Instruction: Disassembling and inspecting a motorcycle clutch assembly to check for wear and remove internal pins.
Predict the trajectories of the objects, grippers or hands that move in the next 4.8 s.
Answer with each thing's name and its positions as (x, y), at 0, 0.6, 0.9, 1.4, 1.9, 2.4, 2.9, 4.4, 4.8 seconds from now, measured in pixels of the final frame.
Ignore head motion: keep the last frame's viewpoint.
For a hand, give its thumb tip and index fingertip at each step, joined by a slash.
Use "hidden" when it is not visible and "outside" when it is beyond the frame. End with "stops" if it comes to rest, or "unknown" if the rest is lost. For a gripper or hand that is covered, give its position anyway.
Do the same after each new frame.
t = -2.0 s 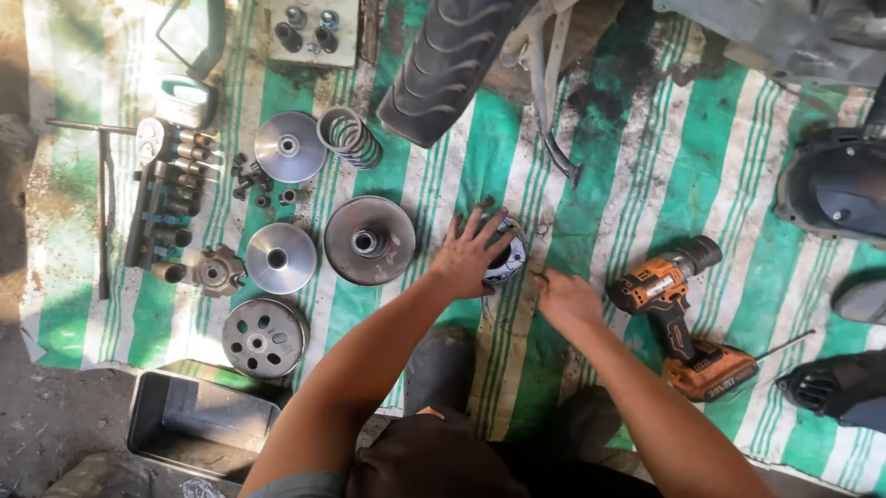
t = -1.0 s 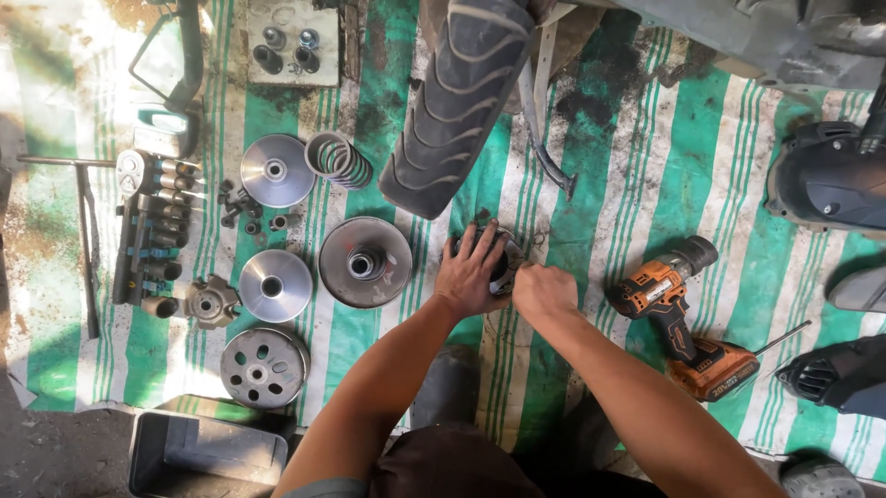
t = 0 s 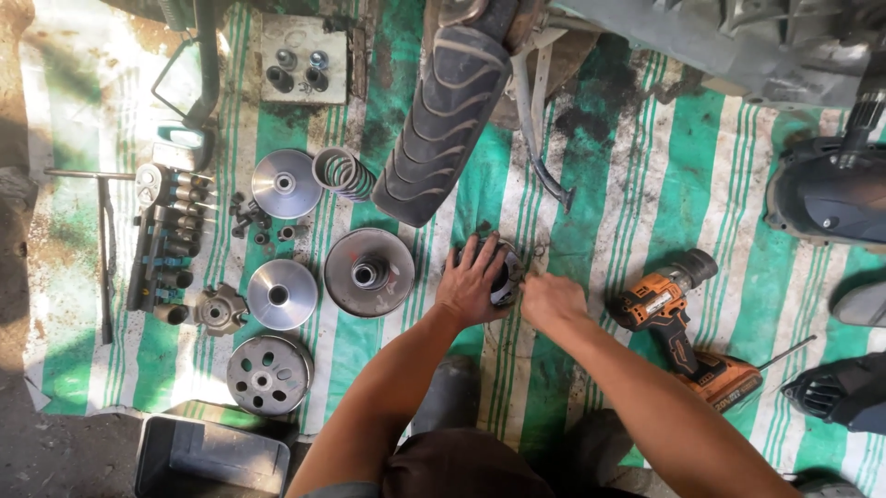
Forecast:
small dark prying tool: hidden hidden (527, 281) (545, 284) (539, 293) (526, 293) (531, 290) (548, 289) (543, 271)
left hand: (502, 304)/(507, 244) (502, 303)/(506, 242) (503, 304)/(506, 242) (476, 283)/(490, 232) (484, 298)/(474, 222) (474, 269)/(507, 245) (476, 298)/(500, 240) (430, 277)/(419, 237) (468, 254)/(465, 236)
right hand: (528, 291)/(534, 288) (525, 283)/(533, 285) (527, 284)/(528, 275) (543, 282)/(548, 283) (537, 289)/(538, 288) (527, 289)/(528, 301) (532, 285)/(528, 283) (539, 293)/(547, 280) (531, 276)/(546, 263)

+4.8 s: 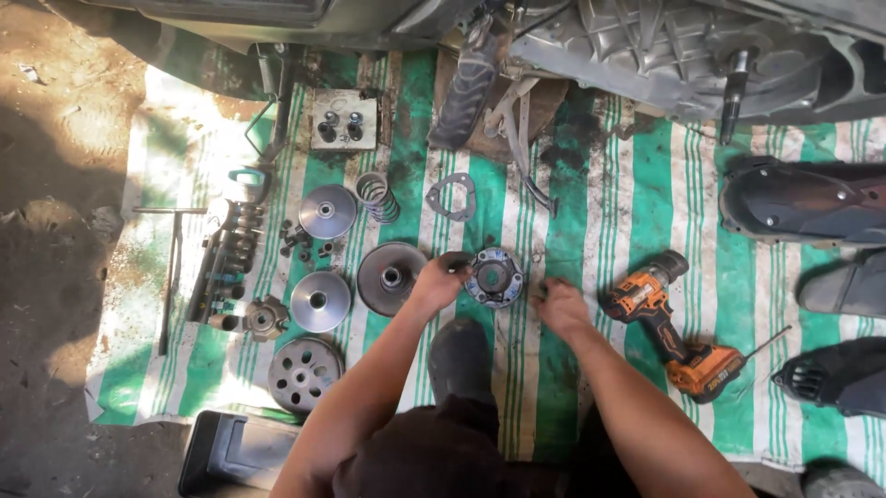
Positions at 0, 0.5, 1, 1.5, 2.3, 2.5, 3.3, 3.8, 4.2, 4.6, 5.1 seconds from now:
round clutch shoe assembly: (493, 277) (480, 272) (478, 267) (516, 251) (511, 256) (511, 256) (511, 256) (511, 256) (511, 256) (507, 261) (497, 265)
small dark prying tool: (541, 289) (576, 287) stops
thin metal ring nut: hidden hidden hidden (459, 271) (453, 238) stops
left hand: (471, 268)/(469, 259) (435, 263)/(435, 252) (469, 250)/(458, 249) (456, 287)/(455, 278) (450, 252)/(437, 211) (438, 273)/(430, 251) (425, 316)/(423, 307) (385, 366)/(381, 352) (416, 325)/(414, 316) (449, 271)/(451, 264) (457, 258)/(446, 244)
right hand: (532, 298)/(545, 288) (493, 273)/(519, 257) (505, 272)/(520, 259) (528, 255)/(541, 252) (552, 301)/(557, 298) (559, 296)/(569, 292) (514, 301)/(517, 299) (510, 329)/(514, 325) (533, 301)/(535, 296) (517, 259)/(540, 250) (512, 260)/(529, 242)

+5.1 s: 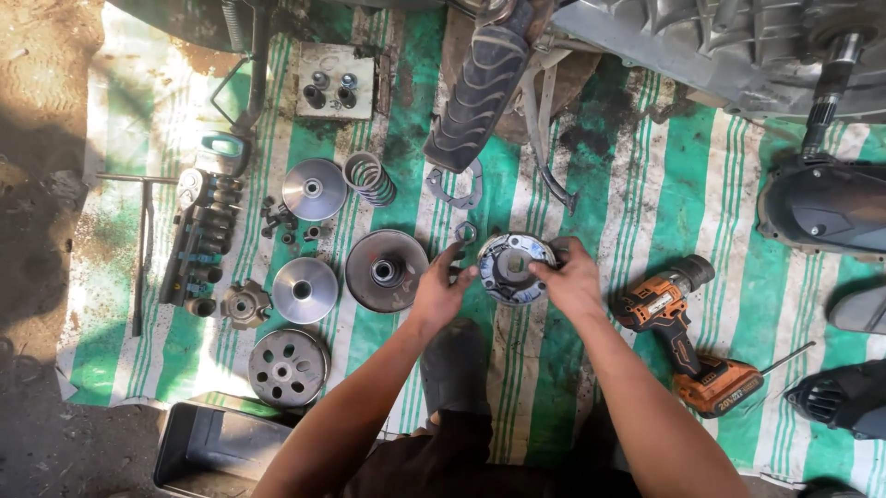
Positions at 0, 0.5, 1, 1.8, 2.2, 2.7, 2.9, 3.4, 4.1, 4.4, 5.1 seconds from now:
round clutch shoe assembly: (515, 268) (513, 280) (522, 261) (520, 257) (522, 254) (536, 257) stops
left hand: (474, 265)/(461, 245) (497, 260)/(496, 237) (473, 279)/(471, 262) (475, 274)/(473, 262) (480, 274)/(479, 265) (501, 270)/(505, 256) (547, 269)/(551, 249) (559, 277)/(561, 258) (479, 214)/(481, 193) (473, 209)/(472, 180) (473, 194)/(479, 172)
right hand: (533, 265)/(553, 245) (530, 273)/(545, 246) (539, 257)/(552, 244) (549, 278)/(561, 271) (546, 261)/(556, 251) (636, 317)/(631, 303) (673, 333)/(666, 317) (627, 298)/(611, 295) (573, 218)/(559, 214) (574, 208)/(557, 202) (558, 239)/(549, 237)

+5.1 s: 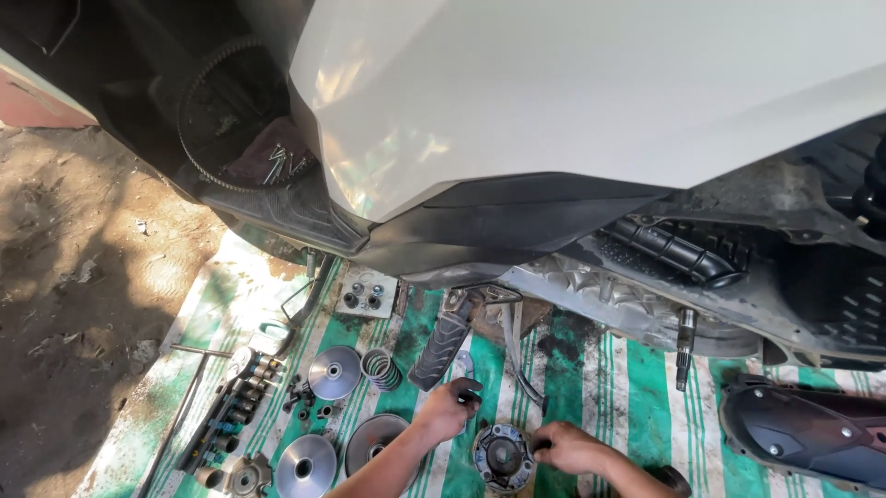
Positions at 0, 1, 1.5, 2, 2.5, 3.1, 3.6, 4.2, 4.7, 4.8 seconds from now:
left hand: (473, 409)/(479, 392) (469, 440)/(483, 429) (516, 477)/(514, 459) outside outside outside outside outside outside outside

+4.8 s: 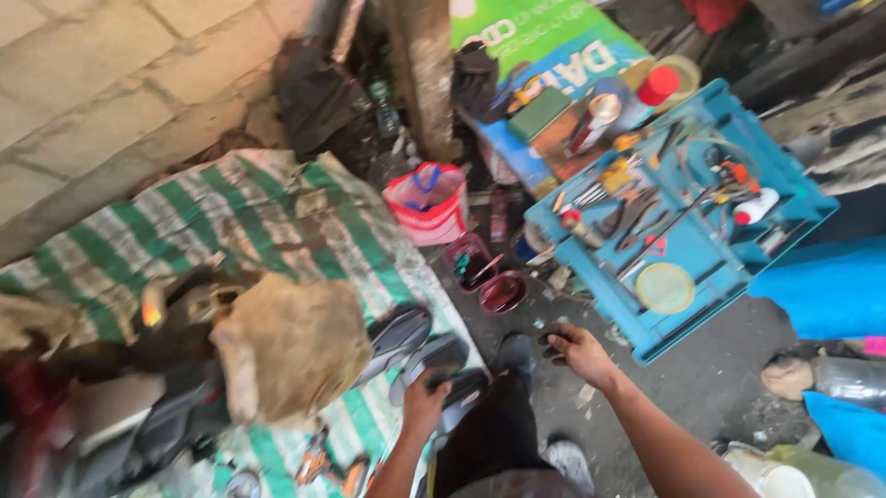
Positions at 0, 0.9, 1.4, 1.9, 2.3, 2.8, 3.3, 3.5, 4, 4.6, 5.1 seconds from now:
dark snap ring pliers: hidden hidden hidden hidden hidden hidden (752, 238) (767, 253) (659, 322) outside outside
left hand: (449, 390)/(446, 377) (595, 290)/(589, 284) (600, 280)/(592, 273) (595, 283)/(590, 275) (596, 288)/(594, 283) (602, 296)/(599, 289) (610, 314)/(606, 306) (600, 340)/(594, 332) (591, 464)/(584, 450) outside outside
right hand: (555, 342)/(544, 339) (648, 229)/(644, 236) (647, 271)/(644, 273) (710, 214)/(703, 210) (644, 228)/(640, 214) (666, 249)/(673, 254) (747, 212)/(745, 217) (787, 235)/(771, 229) (668, 341)/(649, 320) outside outside

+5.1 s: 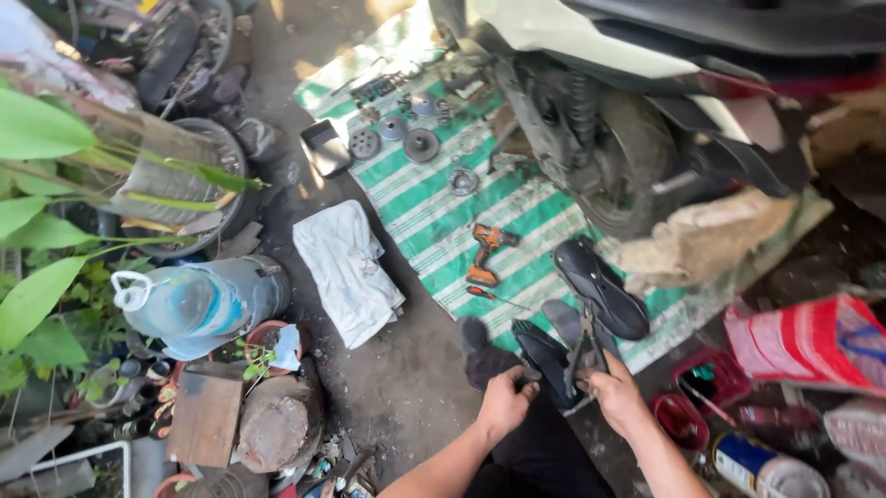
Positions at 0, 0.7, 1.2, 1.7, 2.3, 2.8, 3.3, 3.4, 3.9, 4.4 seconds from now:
round clutch shoe assembly: (464, 181) (464, 181) (464, 181) (464, 181) (464, 181) (464, 181) (450, 195) (452, 194) (454, 181) (439, 124)
dark snap ring pliers: (586, 346) (485, 152) (448, 96) (410, 92) (405, 147) (433, 178) (434, 163) (431, 165) (429, 156) (409, 120)
left hand: (531, 388)/(535, 379) (440, 177)/(444, 173) unknown
right hand: (591, 376)/(579, 352) (489, 177)/(481, 167) (451, 109)/(448, 105) (403, 94)/(406, 101) (405, 147)/(405, 147) (434, 176)/(431, 179) (433, 165)/(434, 164) (429, 171)/(429, 169) (430, 160)/(430, 157) (409, 128)/(410, 118)

